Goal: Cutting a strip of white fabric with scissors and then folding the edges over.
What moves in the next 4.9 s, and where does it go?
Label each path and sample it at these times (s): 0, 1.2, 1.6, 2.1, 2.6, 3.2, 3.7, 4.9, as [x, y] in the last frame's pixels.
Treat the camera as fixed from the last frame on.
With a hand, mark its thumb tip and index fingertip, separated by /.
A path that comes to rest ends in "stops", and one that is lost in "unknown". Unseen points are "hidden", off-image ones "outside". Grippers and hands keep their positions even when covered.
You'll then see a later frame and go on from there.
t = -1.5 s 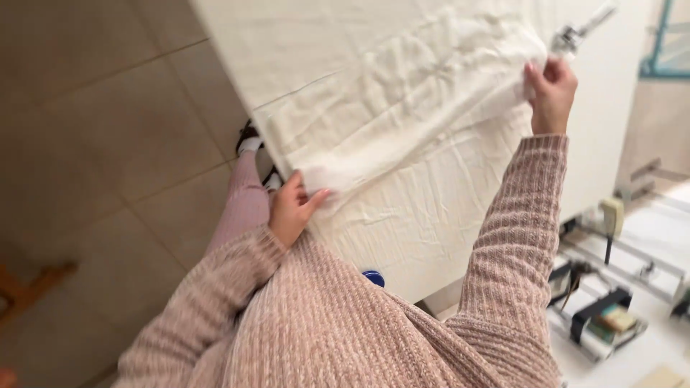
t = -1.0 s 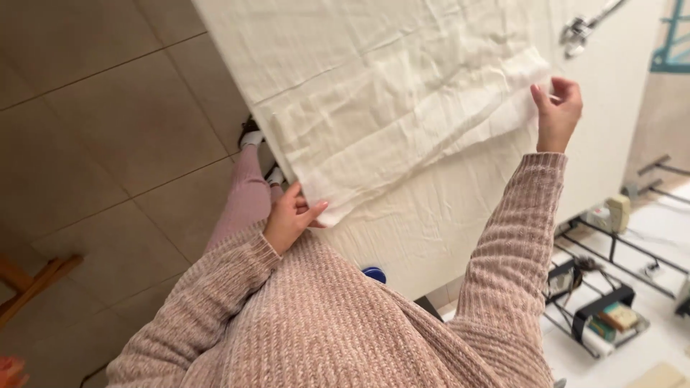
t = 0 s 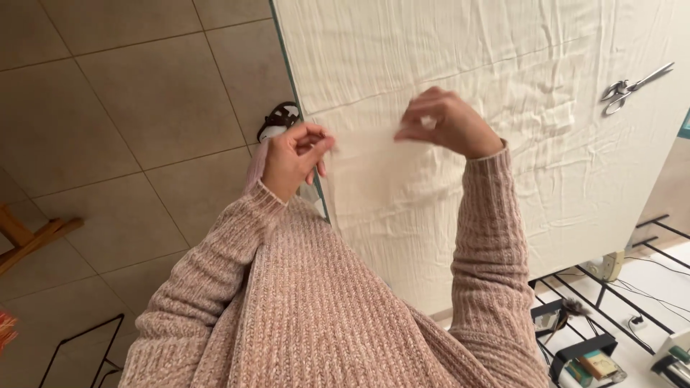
white fabric strip: [444, 151] [442, 143] [445, 145] [452, 140] [457, 135] [461, 134] [459, 145] [467, 141]
left hand: [330, 140]/[329, 137] [320, 123]/[303, 134] [376, 167]/[384, 121] [377, 168]/[383, 119] [392, 152]/[400, 110] [391, 151]/[402, 112] [436, 114]/[468, 101] [466, 112]/[497, 95]
right hand: [396, 136]/[404, 124] [385, 106]/[403, 103] [394, 107]/[407, 98] [412, 94]/[422, 89] [441, 96]/[450, 90] [470, 78]/[484, 77] [463, 77]/[476, 79] [510, 87]/[524, 71]

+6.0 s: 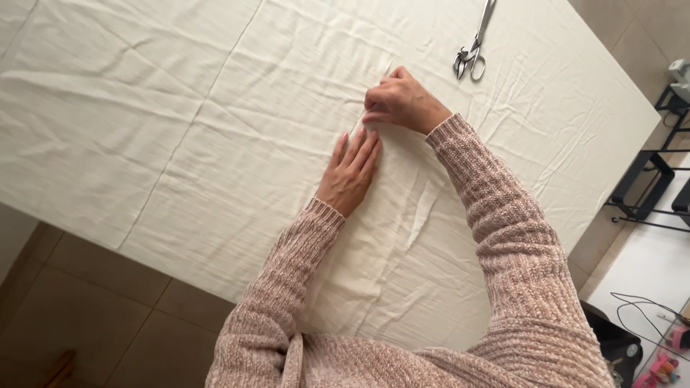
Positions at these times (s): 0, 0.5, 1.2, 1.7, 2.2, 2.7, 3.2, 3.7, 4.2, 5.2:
white fabric strip: [379, 203] [379, 203] [373, 206] [367, 210] [364, 212] [364, 203] [364, 239] [341, 258] [336, 268] [329, 276]
left hand: [374, 164]/[378, 137] [377, 163]/[378, 136] [378, 167]/[379, 137] [400, 112]/[403, 75] [388, 111]/[401, 81] [388, 103]/[395, 69] [247, 265]/[259, 256] [269, 313]/[280, 307] [261, 307]/[273, 305] [262, 307]/[276, 303]
right hand: [364, 119]/[372, 111] [397, 74]/[400, 71] [407, 70]/[413, 62] [447, 135]/[462, 107] [375, 113]/[415, 86] [442, 157]/[487, 156] [385, 334]/[397, 315] [346, 332]/[370, 326] [328, 331]/[338, 331] [287, 310]/[288, 309]

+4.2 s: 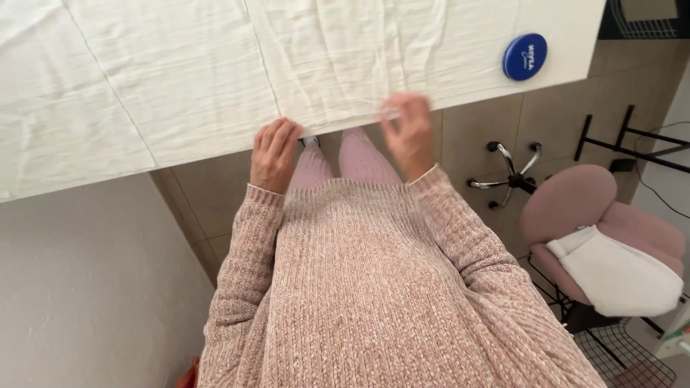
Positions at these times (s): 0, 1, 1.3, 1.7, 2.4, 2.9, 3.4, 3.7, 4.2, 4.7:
left hand: [294, 134]/[303, 125] [292, 132]/[301, 120] [293, 131]/[302, 119] [293, 131]/[302, 120] [302, 136]/[315, 124] [304, 134]/[316, 123] [299, 132]/[323, 123] [300, 131]/[323, 122] [320, 136]/[338, 122] [321, 134]/[347, 117]
right hand: [374, 114]/[379, 103] [316, 119]/[318, 119] [317, 119]/[317, 119] [316, 119]/[318, 120] [329, 120]/[328, 119] [331, 122]/[332, 123] [339, 117]/[337, 116] [345, 116]/[343, 118] [353, 112]/[351, 113] [361, 111]/[358, 111]

